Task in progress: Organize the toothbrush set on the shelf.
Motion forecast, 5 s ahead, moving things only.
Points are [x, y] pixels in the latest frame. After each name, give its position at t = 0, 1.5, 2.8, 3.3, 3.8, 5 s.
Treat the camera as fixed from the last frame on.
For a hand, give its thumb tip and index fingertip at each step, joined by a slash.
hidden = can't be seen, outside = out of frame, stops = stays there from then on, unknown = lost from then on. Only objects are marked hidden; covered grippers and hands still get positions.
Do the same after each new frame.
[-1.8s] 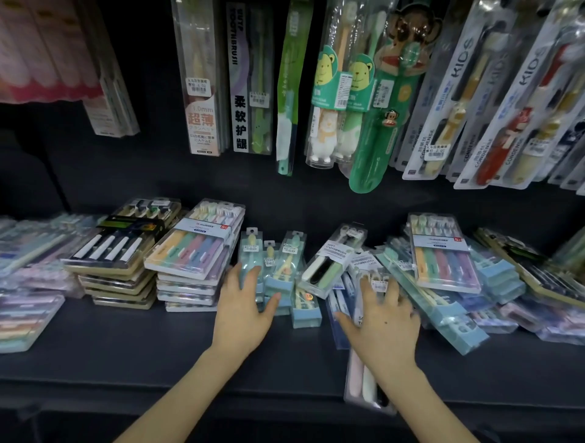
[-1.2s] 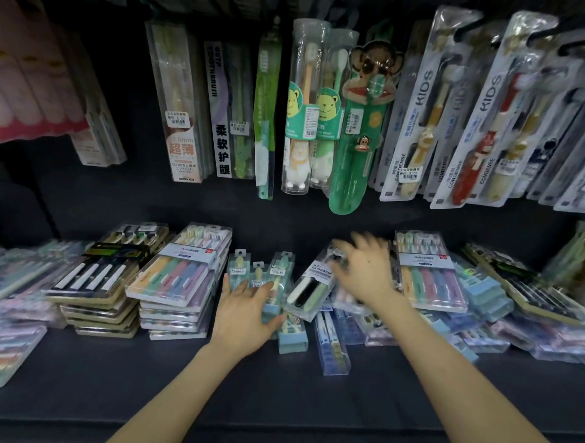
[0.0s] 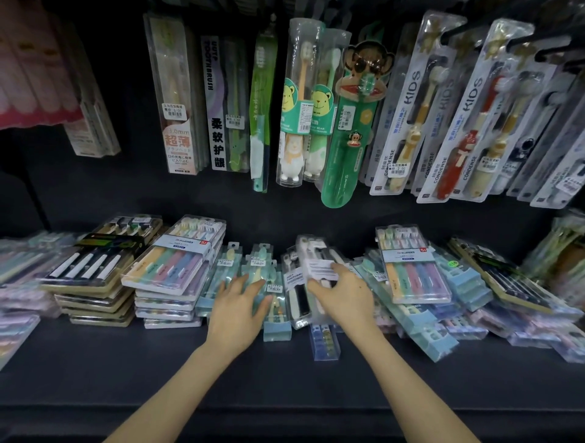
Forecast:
clear toothbrush pack with pink, white and black brushes: [319, 272] [192, 358] stops
clear soft toothbrush three-pack: [298, 288] [198, 383] hidden hidden hidden hidden
clear toothbrush pack with green, black and white brushes: hidden [335, 282] [374, 401] [353, 370] stops
teal kids toothbrush box: [277, 311] [277, 311] [277, 311] [277, 311] [272, 296] hidden
teal kids toothbrush box: [388, 292] [388, 292] [388, 292] [388, 292] [388, 292] [303, 280]
left hand: [268, 295]/[259, 286] [201, 379]/[199, 338] [264, 341]/[249, 335] [268, 321]/[258, 297] [263, 316]/[258, 283] [256, 303]/[248, 297]
right hand: [310, 274]/[331, 260] [281, 310]/[284, 301] [422, 424]/[402, 382] [324, 311]/[323, 300] [264, 302]/[275, 299] [305, 277]/[321, 278]

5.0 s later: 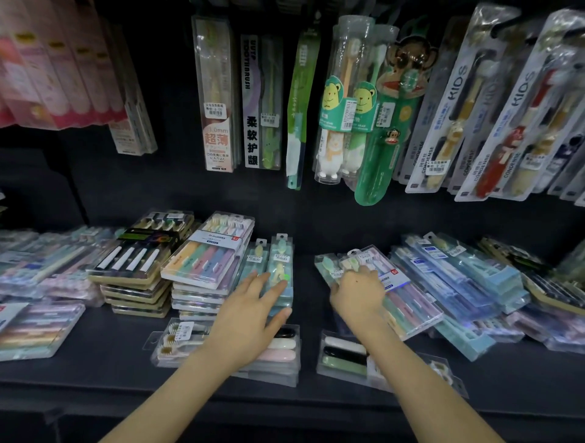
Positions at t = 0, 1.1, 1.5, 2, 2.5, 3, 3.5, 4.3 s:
rainbow pastel toothbrush multipack: [395, 290] [395, 290] [395, 290] [384, 285] [406, 292] [308, 277] [213, 240] [211, 243]
teal kids toothbrush box: [335, 277] [281, 266] [280, 268] [281, 261] stops
left hand: [291, 299]/[279, 292] [222, 278]/[215, 272] [255, 295]/[242, 277] [321, 308]/[307, 290] [398, 295]/[369, 267] [280, 268]/[264, 239] [194, 261]/[196, 244] [327, 309]/[322, 286]
right hand: [334, 274]/[349, 276] [257, 256]/[269, 248] [282, 272]/[284, 258] [367, 312]/[397, 283] [399, 331]/[419, 293] [326, 294]/[319, 282] [221, 237]/[233, 252] [351, 311]/[352, 304]

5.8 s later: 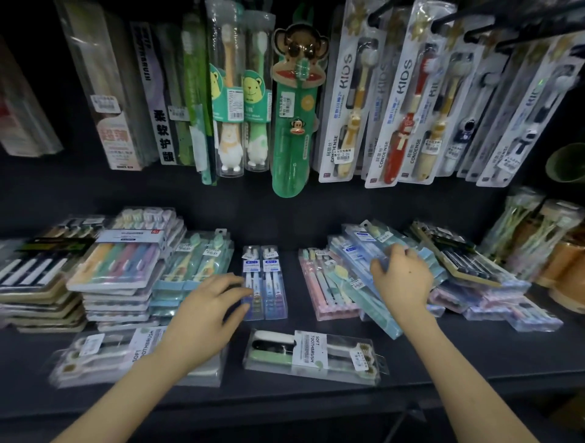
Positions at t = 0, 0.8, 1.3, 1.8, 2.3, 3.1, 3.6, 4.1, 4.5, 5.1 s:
blue twin toothbrush pack: [378, 253] [248, 273] [249, 276] [249, 276] [249, 276] [249, 276] [249, 276] hidden hidden hidden
blue twin toothbrush pack: [375, 268] [375, 268] [376, 261] [369, 261] [277, 274] [271, 272] stops
blue twin toothbrush pack: [356, 265] [356, 265] [356, 265] [356, 265] [356, 265] [366, 261] [275, 261] [249, 268] stops
teal kids toothbrush box: [387, 249] [387, 249] [387, 249] [387, 249] [387, 249] [387, 249] [387, 249] [387, 249] [387, 253] [366, 279]
left hand: [248, 303]/[248, 298] [209, 307]/[201, 301] [216, 308]/[206, 299] [220, 307]/[210, 297] [261, 309]/[259, 276] [247, 300]/[242, 293] [213, 295]/[205, 293] [226, 295]/[220, 286] [251, 301]/[240, 296] [259, 321]/[246, 314]
right hand: [377, 263]/[391, 262] [244, 282]/[263, 283] [360, 281]/[388, 296] [354, 278]/[372, 277] [269, 277]/[291, 283] [359, 264]/[379, 264] [267, 256]/[288, 265] [289, 241]/[302, 249] [393, 259]/[403, 265] [395, 287]/[398, 282]

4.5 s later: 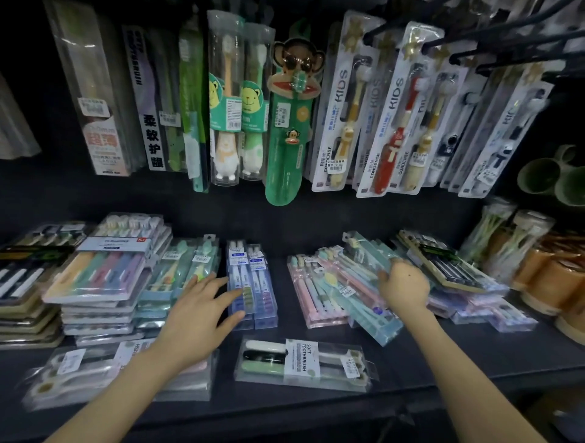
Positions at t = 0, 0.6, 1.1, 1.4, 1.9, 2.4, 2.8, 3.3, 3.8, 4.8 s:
teal kids toothbrush box: [358, 306] [362, 306] [356, 303] [324, 288] [186, 239] [195, 260] [196, 260] [196, 260] [196, 260] hidden
teal kids toothbrush box: [377, 260] [357, 286] [352, 288] [327, 275] [173, 266] [167, 259] [167, 259] [167, 259] [167, 259] hidden
teal kids toothbrush box: hidden [386, 267] [386, 267] [386, 267] [386, 267] [386, 267] [386, 267] [392, 260] [373, 272] [233, 244]
pink toothbrush four-pack: [352, 277] [352, 277] [352, 277] [352, 277] [352, 277] [352, 277] [352, 277] [348, 273] [318, 277] [325, 279]
left hand: [243, 310]/[230, 305] [252, 331]/[237, 323] [233, 339]/[227, 327] [191, 322]/[190, 310] [128, 293]/[129, 275] [159, 299]/[151, 301] [198, 295]/[193, 289] [310, 287]/[302, 282] [302, 278]/[295, 263] [169, 266]/[160, 265]
right hand: [381, 266]/[391, 271] [384, 293]/[386, 288] [357, 316]/[365, 277] [323, 305]/[339, 266] [184, 241]/[202, 241] [192, 264]/[202, 261] [304, 269]/[311, 260] [348, 287]/[373, 275] [308, 284]/[334, 276] [236, 262]/[250, 243]

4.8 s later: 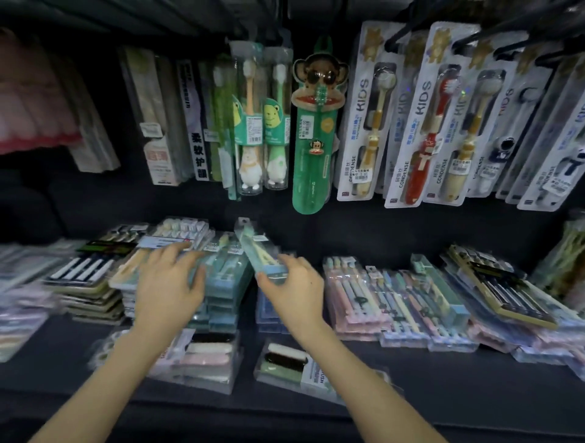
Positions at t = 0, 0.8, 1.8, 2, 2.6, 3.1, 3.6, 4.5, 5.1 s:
teal kids toothbrush box: [259, 249] [207, 251] stops
teal kids toothbrush box: [439, 290] [436, 289] [263, 251] [233, 255] stops
pink toothbrush four-pack: [355, 292] [355, 292] [355, 292] [355, 292] [349, 292] [407, 285] [351, 292] [326, 287] [329, 287]
pink toothbrush four-pack: [345, 306] [345, 306] [345, 306] [345, 306] [345, 306] [345, 306] [345, 306] [326, 312] hidden
left hand: [202, 265]/[197, 264] [269, 285]/[263, 282] [219, 277]/[210, 268] [205, 282]/[196, 271] [285, 307]/[283, 299] [320, 324]/[317, 311] [335, 295]/[333, 279] [335, 302]/[322, 276] [365, 305]/[344, 274]
right hand: [260, 267]/[277, 250] [384, 303]/[395, 292] [270, 262]/[276, 255] [237, 256]/[247, 257] [342, 316]/[358, 299] [410, 309]/[424, 298] [360, 303]/[371, 303] [339, 314]/[347, 286] [386, 327]/[390, 329]

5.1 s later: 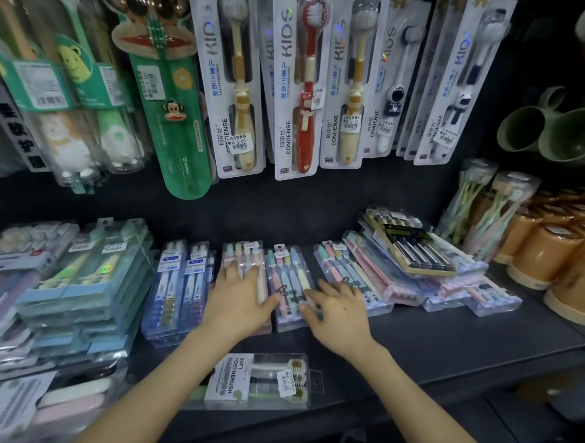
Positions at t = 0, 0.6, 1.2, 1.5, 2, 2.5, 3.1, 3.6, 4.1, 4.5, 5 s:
clear toothbrush pack with pink, white and black brushes: [20, 404] [20, 404] [20, 404] [20, 404] [20, 404] [20, 404] [20, 404] [20, 404] [24, 413] [98, 399] [354, 286]
clear soft toothbrush three-pack: hidden hidden hidden hidden hidden hidden hidden hidden outside [77, 439] [346, 302]
clear toothbrush pack with green, black and white brushes: [231, 380] [231, 380] [234, 380] [236, 376] [248, 371] [259, 367] [259, 367] [259, 367] [259, 367] [259, 367] [252, 368]
black and gold toothbrush multipack: [409, 240] [409, 240] [409, 240] [397, 238] [381, 243] [100, 274] outside outside outside stops
lavender toothbrush four-pack: [292, 286] [273, 313] [273, 313] hidden hidden hidden hidden hidden hidden hidden hidden
lavender toothbrush four-pack: [352, 277] [329, 282] [287, 274] stops
left hand: [280, 290]/[258, 259] [262, 309]/[261, 284] [233, 375]/[230, 365] [249, 394]/[250, 358] [244, 380]/[249, 334] [88, 299]/[75, 277] outside outside outside outside [252, 395]/[248, 337]
right hand: [305, 308]/[313, 307] [322, 311]/[335, 288] [272, 302]/[292, 285] [371, 266]/[391, 259] [378, 266]/[406, 262] [64, 382]/[122, 314] [14, 302]/[66, 274] [25, 320]/[54, 305] outside/[60, 369] outside/[147, 349] [347, 318]/[383, 290]

